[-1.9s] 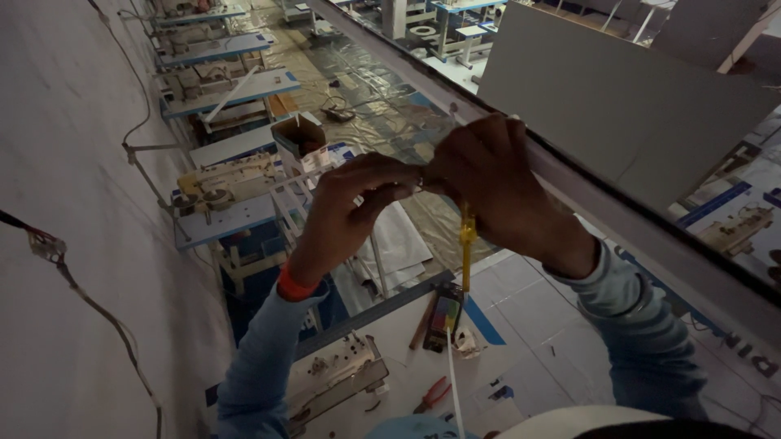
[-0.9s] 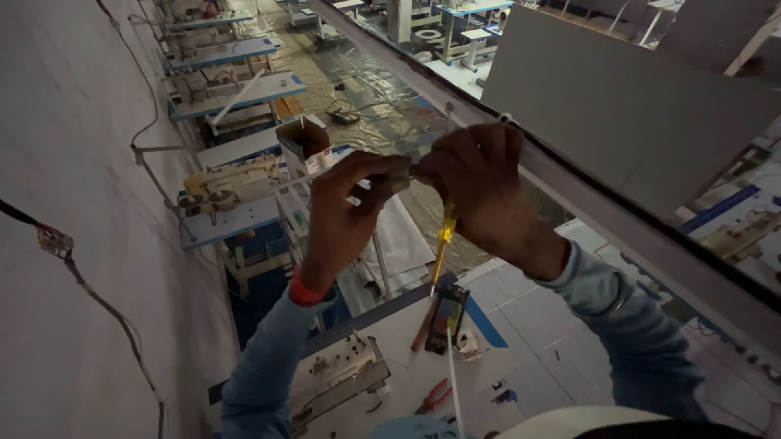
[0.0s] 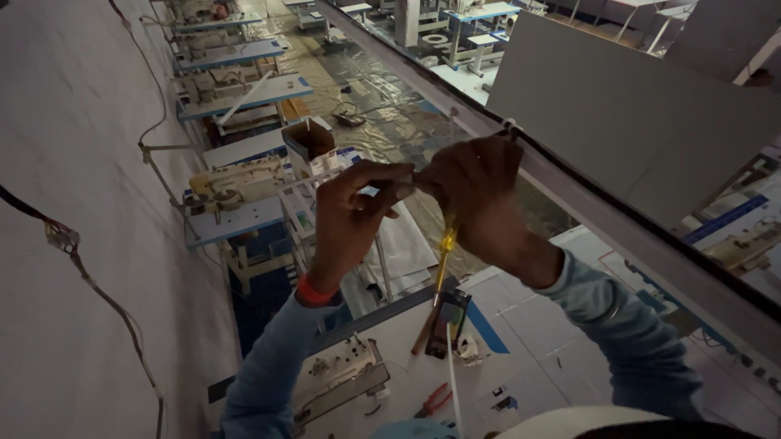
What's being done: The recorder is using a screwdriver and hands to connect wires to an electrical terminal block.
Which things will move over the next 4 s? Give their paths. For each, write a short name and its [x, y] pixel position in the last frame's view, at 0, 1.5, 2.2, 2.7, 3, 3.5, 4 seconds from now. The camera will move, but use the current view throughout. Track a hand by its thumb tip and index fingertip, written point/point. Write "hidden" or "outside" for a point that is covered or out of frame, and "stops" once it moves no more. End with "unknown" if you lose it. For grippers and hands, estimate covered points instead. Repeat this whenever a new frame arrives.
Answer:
yellow tester screwdriver: [448, 241] [457, 238] [464, 241] [457, 240] [463, 244] [486, 270] [505, 229]
small white terminal block: [402, 182] [414, 189] [420, 191] [422, 190] [424, 191] [435, 199] [435, 194]
black looped cable: hidden hidden hidden hidden [495, 145] [483, 166] [473, 159]
left hand: [402, 186]/[404, 166] [413, 193]/[418, 174] [417, 193]/[418, 177] [422, 194]/[419, 175] [424, 195]/[425, 177] [436, 204]/[446, 185] [430, 197]/[432, 182]
right hand: [423, 186]/[428, 176] [431, 190]/[434, 177] [440, 192]/[443, 180] [437, 189]/[442, 181] [445, 195]/[446, 180] [466, 209]/[470, 205] [452, 187]/[446, 190]

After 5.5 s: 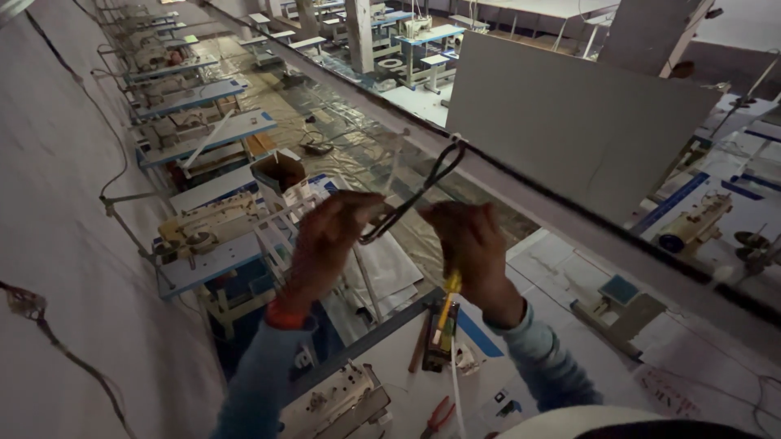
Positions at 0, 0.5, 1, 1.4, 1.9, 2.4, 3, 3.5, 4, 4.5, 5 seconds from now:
yellow tester screwdriver: [453, 284] [408, 237] [411, 234] [424, 247] [452, 223] [452, 205] [452, 219] [437, 219] [446, 224] [440, 216] [448, 222]
small white terminal block: [372, 211] [355, 209] [367, 210] [369, 211] [378, 194] [385, 194] [391, 197] [395, 197] stops
black looped cable: [426, 187] [380, 220] [388, 223] [387, 225] [434, 178] [435, 176] [436, 179] stops
left hand: [364, 214]/[380, 199] [346, 208]/[365, 204] [360, 211]/[380, 204] [355, 212]/[381, 208] [361, 190]/[391, 181] [369, 196]/[398, 181] [376, 198]/[401, 184] [384, 202]/[402, 187] [387, 202]/[402, 185] [397, 205]/[406, 197] [389, 203]/[405, 190]
right hand: [435, 232]/[429, 215] [384, 198]/[365, 185] [385, 201]/[373, 184] [408, 205]/[390, 193] [456, 238]/[471, 215] [452, 217]/[464, 201] [453, 242]/[472, 220] [433, 241]/[462, 237] [449, 235]/[466, 222] [435, 236]/[463, 232] [439, 232]/[459, 220]

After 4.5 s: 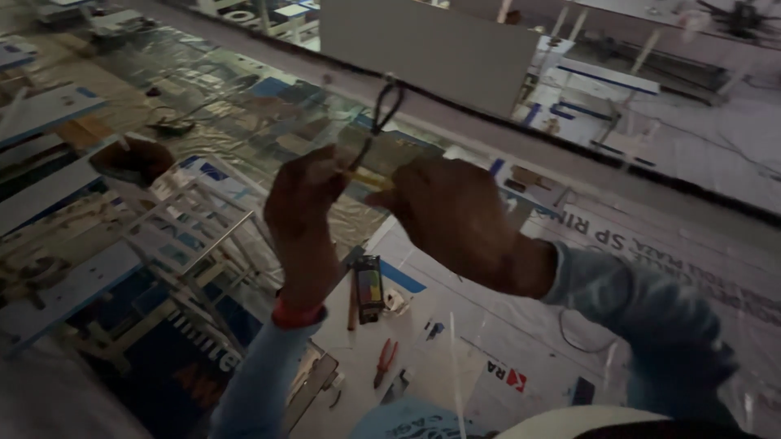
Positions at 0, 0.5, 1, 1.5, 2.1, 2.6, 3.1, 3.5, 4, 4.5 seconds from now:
yellow tester screwdriver: [381, 183] [394, 188] [388, 183] [399, 186] [403, 199] [399, 186] stops
right hand: [380, 206]/[408, 195] [386, 201]/[405, 184] [379, 199]/[401, 187] [390, 195]/[402, 188] [405, 213]/[408, 187] [410, 188]/[399, 170] [407, 188]/[404, 172] [407, 197]/[400, 174] [420, 206]/[391, 181] [408, 176]/[395, 153]

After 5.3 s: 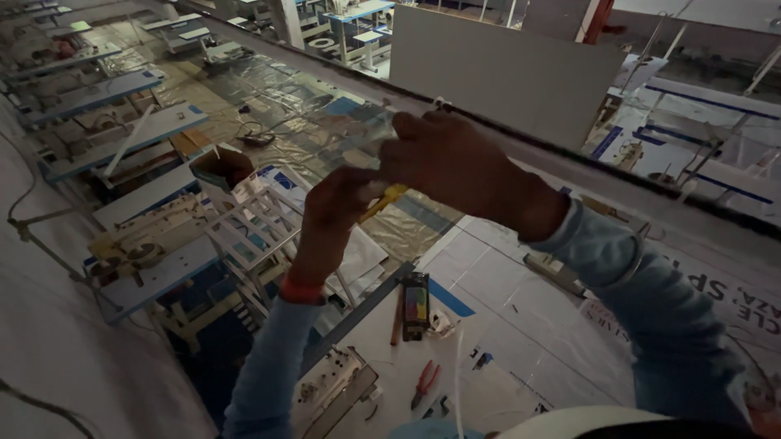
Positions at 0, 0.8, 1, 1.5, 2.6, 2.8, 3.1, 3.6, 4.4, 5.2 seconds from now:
yellow tester screwdriver: [390, 195] [424, 199] [436, 207] [453, 202] [456, 203] [455, 205] [453, 201] [448, 207] [448, 190] [446, 188]
small white terminal block: [372, 188] [383, 190] [376, 187] [383, 184] [391, 185] [390, 185] [392, 183] [394, 180] [391, 177] [392, 170]
black looped cable: hidden [397, 201] [417, 159] [431, 151] [435, 157] [433, 157] [433, 156] [434, 155] [430, 151] [429, 140]
left hand: [368, 193]/[376, 179] [377, 191]/[387, 179] [375, 185]/[388, 174] [369, 188]/[380, 196] [384, 190]/[394, 171] [385, 189]/[394, 170] [388, 189]/[394, 167] [385, 183]/[394, 164] stops
right hand: [402, 181]/[394, 169] [437, 170]/[397, 169] [443, 175]/[410, 163] [461, 216]/[470, 195] [465, 222]/[476, 205] [461, 222]/[473, 205] [457, 214]/[469, 196] [443, 218]/[460, 205] [446, 206]/[461, 186] [432, 199]/[455, 181]

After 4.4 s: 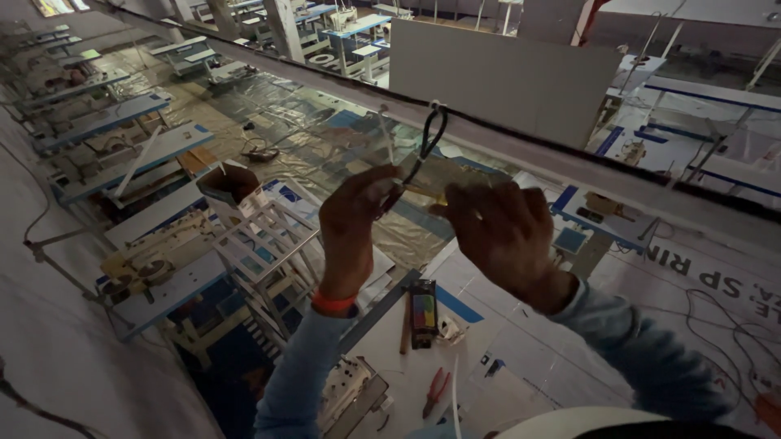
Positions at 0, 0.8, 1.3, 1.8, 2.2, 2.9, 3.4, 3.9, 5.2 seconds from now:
yellow tester screwdriver: [439, 198] [438, 196] [440, 197] [450, 194] [436, 194] [430, 192] [442, 200] [428, 194] [410, 174]
small white terminal block: [383, 188] [384, 181] [393, 184] [384, 184] [382, 186] [379, 179] [378, 184] [378, 186] [377, 217]
left hand: [374, 191]/[382, 170] [378, 188]/[382, 173] [387, 186]/[391, 166] [378, 187]/[384, 170] [376, 190]/[381, 169] [374, 182]/[380, 163] [373, 189]/[377, 166] [373, 191]/[380, 172] [372, 226]/[368, 201]
right hand: [438, 214]/[452, 193] [425, 207]/[447, 188] [431, 214]/[449, 203] [435, 202]/[453, 190] [440, 199]/[451, 190] [428, 210]/[445, 197] [425, 207]/[447, 194] [428, 203]/[438, 201] [395, 186]/[394, 181]

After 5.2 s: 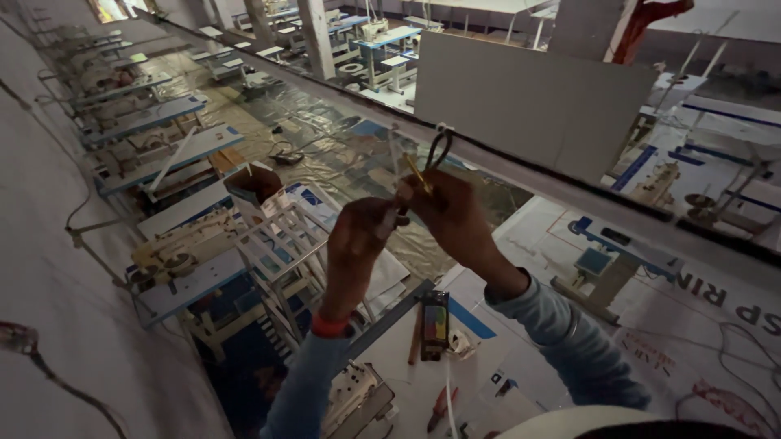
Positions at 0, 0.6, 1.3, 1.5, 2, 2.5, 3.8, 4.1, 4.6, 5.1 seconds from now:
yellow tester screwdriver: [423, 183] [445, 228] [458, 260] [451, 257] [446, 255] [447, 257] [459, 252] [455, 259] [449, 258] [444, 259]
small white terminal block: [388, 221] [402, 254] [400, 259] [402, 254] [399, 254] [396, 258] [407, 259] [400, 262] [392, 263] [389, 265]
black looped cable: [430, 166] [425, 188] [418, 176] [421, 174] [422, 172] [422, 173] [425, 175] [419, 175] [412, 177] [412, 180]
left hand: [383, 229]/[381, 205] [404, 267]/[400, 247] [396, 266]/[395, 249] [396, 261]/[395, 243] [393, 259]/[396, 240] [393, 263]/[395, 242] [398, 262]/[405, 243] [395, 264]/[401, 246] [386, 267]/[392, 251] [380, 270]/[388, 252]
right hand: [407, 193]/[407, 188] [446, 244]/[439, 233] [459, 262]/[454, 248] [454, 259]/[449, 246] [453, 255]/[445, 245] [455, 254]/[443, 246] [455, 256]/[461, 238] [461, 262]/[456, 251] [473, 242]/[456, 249] [463, 246]/[451, 250]

